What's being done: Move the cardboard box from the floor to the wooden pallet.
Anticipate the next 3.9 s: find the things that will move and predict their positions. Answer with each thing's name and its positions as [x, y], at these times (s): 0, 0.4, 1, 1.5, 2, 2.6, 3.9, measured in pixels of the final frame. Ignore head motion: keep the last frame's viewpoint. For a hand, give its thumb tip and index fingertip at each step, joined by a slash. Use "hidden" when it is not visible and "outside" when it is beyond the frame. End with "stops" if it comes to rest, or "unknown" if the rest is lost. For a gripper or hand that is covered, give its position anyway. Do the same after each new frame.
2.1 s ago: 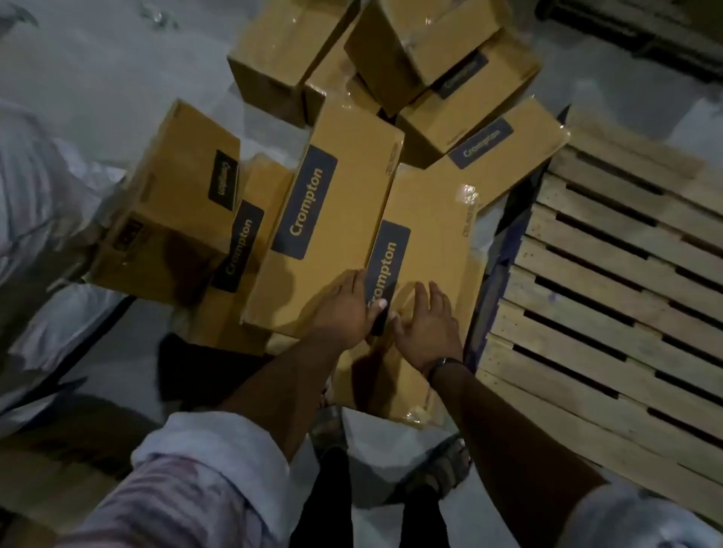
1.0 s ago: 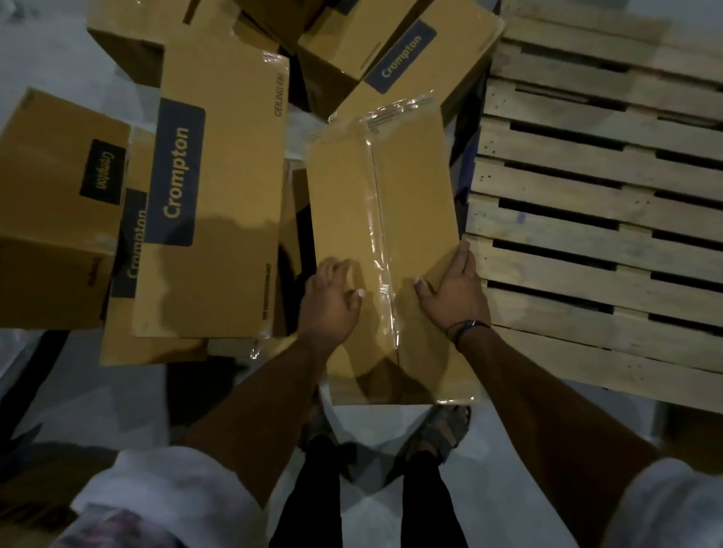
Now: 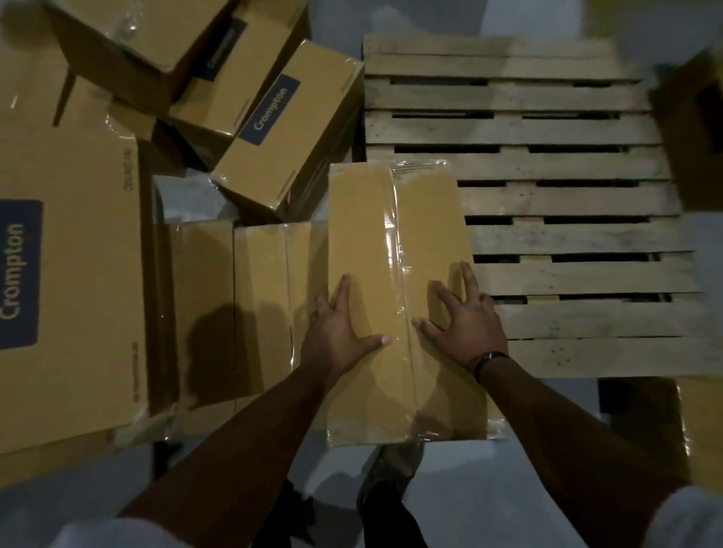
brown Crompton cardboard box: [404, 299] [435, 244] [435, 251] [442, 283] [453, 301] [455, 305] [451, 284]
left hand: [391, 337]/[342, 272] [417, 286]/[381, 226] [412, 347]/[392, 302] [393, 377]/[392, 346] [399, 391]/[400, 368] [392, 395]/[400, 369] [402, 331]/[382, 294]
right hand: [416, 321]/[435, 279] [449, 273]/[460, 236] [463, 327]/[467, 297] [480, 368]/[471, 350] [502, 385]/[488, 368] [503, 392]/[490, 375] [445, 291]/[446, 256]

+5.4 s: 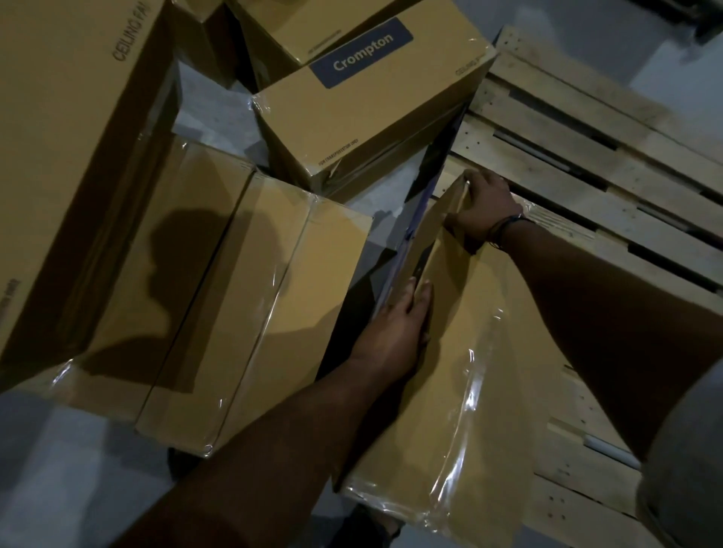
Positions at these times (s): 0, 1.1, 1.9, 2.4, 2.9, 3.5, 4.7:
brown Crompton cardboard box: [463, 362] [446, 352] [430, 334] [426, 334] [435, 334] [441, 329] [485, 323]
left hand: [425, 330]/[428, 277] [468, 378]/[470, 307] [506, 414]/[494, 343] [503, 420]/[493, 345] [497, 427]/[485, 358] [487, 457]/[476, 385] [318, 358]/[296, 276]
right hand: [445, 220]/[467, 173] [513, 323]/[539, 288] [530, 379]/[561, 369] [555, 400]/[539, 403] [548, 399]/[524, 399] [549, 402]/[528, 400] [349, 337]/[389, 298]

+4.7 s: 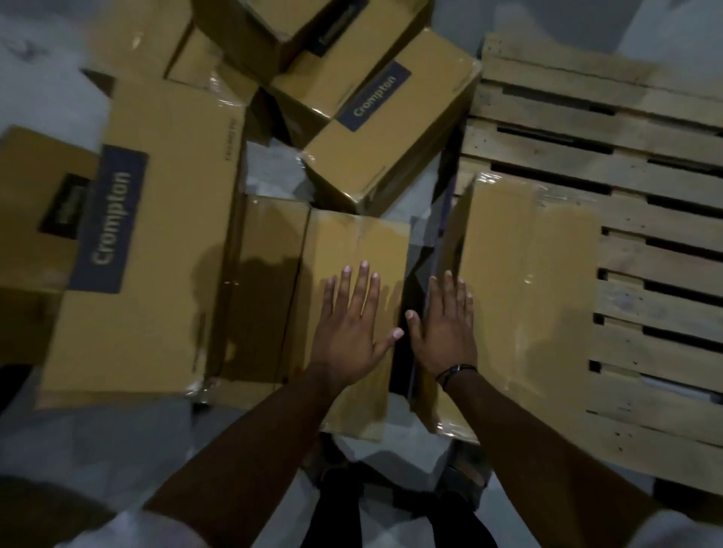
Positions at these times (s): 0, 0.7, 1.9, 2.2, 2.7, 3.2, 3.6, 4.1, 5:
brown Crompton cardboard box with wide tape: [147, 243] [133, 236] [284, 269] [423, 319] outside outside outside [686, 345] outside
left hand: [398, 326]/[370, 276] [129, 259]/[85, 233] [250, 254]/[203, 215] [394, 297]/[339, 231] outside/[709, 344] outside [712, 388]/[677, 321] [660, 387]/[636, 334] outside/[640, 484]
right hand: [415, 311]/[437, 279] [138, 245]/[159, 205] [307, 249]/[329, 216] [459, 303]/[494, 253] outside outside outside [701, 372]/[720, 329] [716, 544]/outside

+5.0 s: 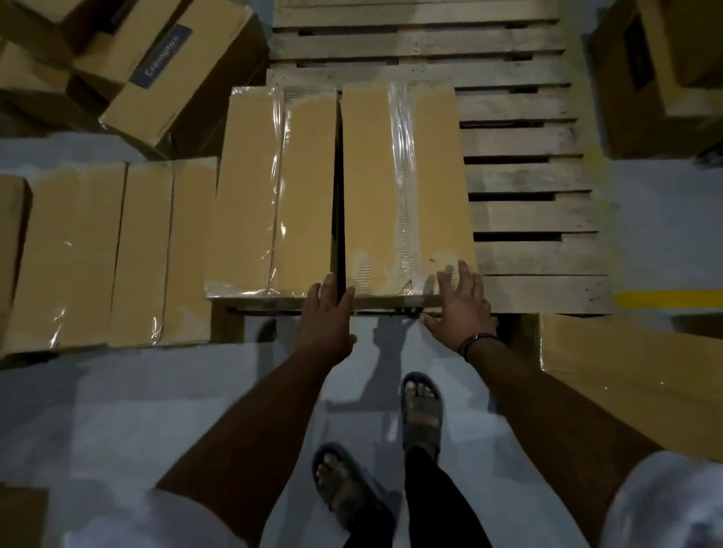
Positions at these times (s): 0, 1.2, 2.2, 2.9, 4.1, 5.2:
brown Crompton cardboard box with wide tape: [404, 192] [395, 196] [390, 192] [395, 185] stops
left hand: [356, 334]/[350, 281] [331, 291]/[340, 284] [320, 270]/[312, 235] [365, 168]/[337, 132] [363, 210]/[338, 169] [362, 244]/[350, 192]
right hand: [425, 316]/[443, 272] [440, 313]/[443, 282] [426, 264]/[437, 237] [435, 158]/[456, 139] [409, 191]/[439, 157] [397, 234]/[394, 201]

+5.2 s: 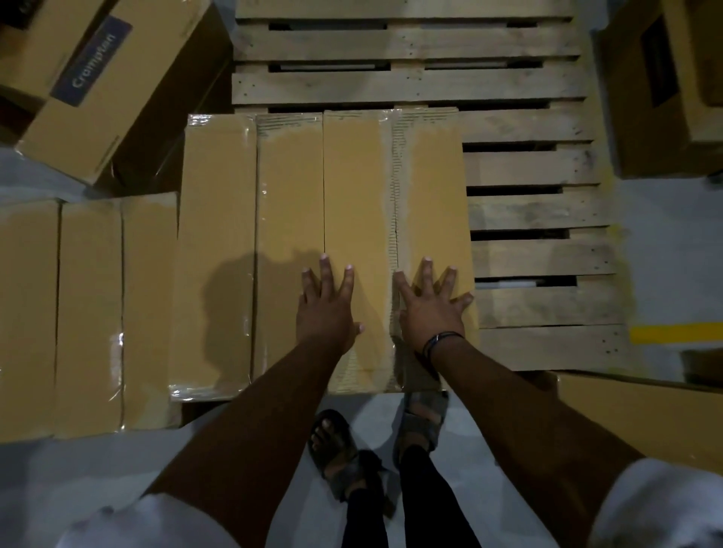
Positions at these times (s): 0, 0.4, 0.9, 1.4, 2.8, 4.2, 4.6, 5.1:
brown Crompton cardboard box with wide tape: [398, 249] [393, 245] [373, 256] [359, 259] [364, 233] [342, 245] stops
brown taped cardboard box: [644, 418] [644, 418] [644, 418] [644, 418] [644, 418] outside outside outside
left hand: [364, 324]/[348, 262] [365, 324]/[345, 263] [461, 310]/[431, 250] [454, 287]/[426, 240] [457, 346]/[440, 305] [703, 508]/[707, 454] [713, 456]/outside [700, 474]/outside
right hand: [406, 310]/[401, 268] [405, 315]/[403, 269] [495, 273]/[531, 276] [474, 251]/[457, 266] [481, 324]/[483, 308] [713, 509]/outside [686, 478]/outside [715, 503]/outside

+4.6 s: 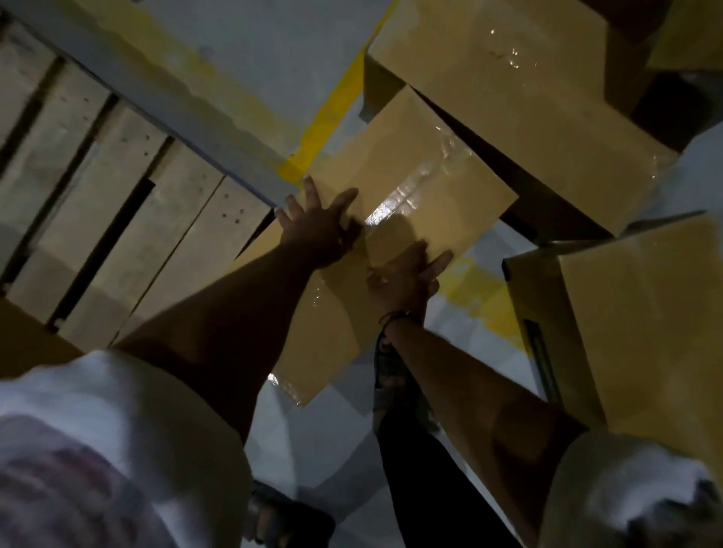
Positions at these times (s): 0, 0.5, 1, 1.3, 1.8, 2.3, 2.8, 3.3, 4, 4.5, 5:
brown taped cardboard box: [367, 232] [366, 263] [266, 328] [175, 355] [80, 329] [23, 284] outside outside outside outside outside
left hand: [359, 234]/[354, 189] [337, 277]/[323, 200] [203, 371]/[107, 274] [55, 410]/outside outside outside outside outside outside outside [4, 455]/outside
right hand: [370, 271]/[424, 244] [377, 285]/[406, 246] [247, 337]/[278, 274] [95, 363]/[117, 280] outside outside outside outside [9, 353]/outside [98, 352]/[50, 304] [112, 347]/[69, 302]

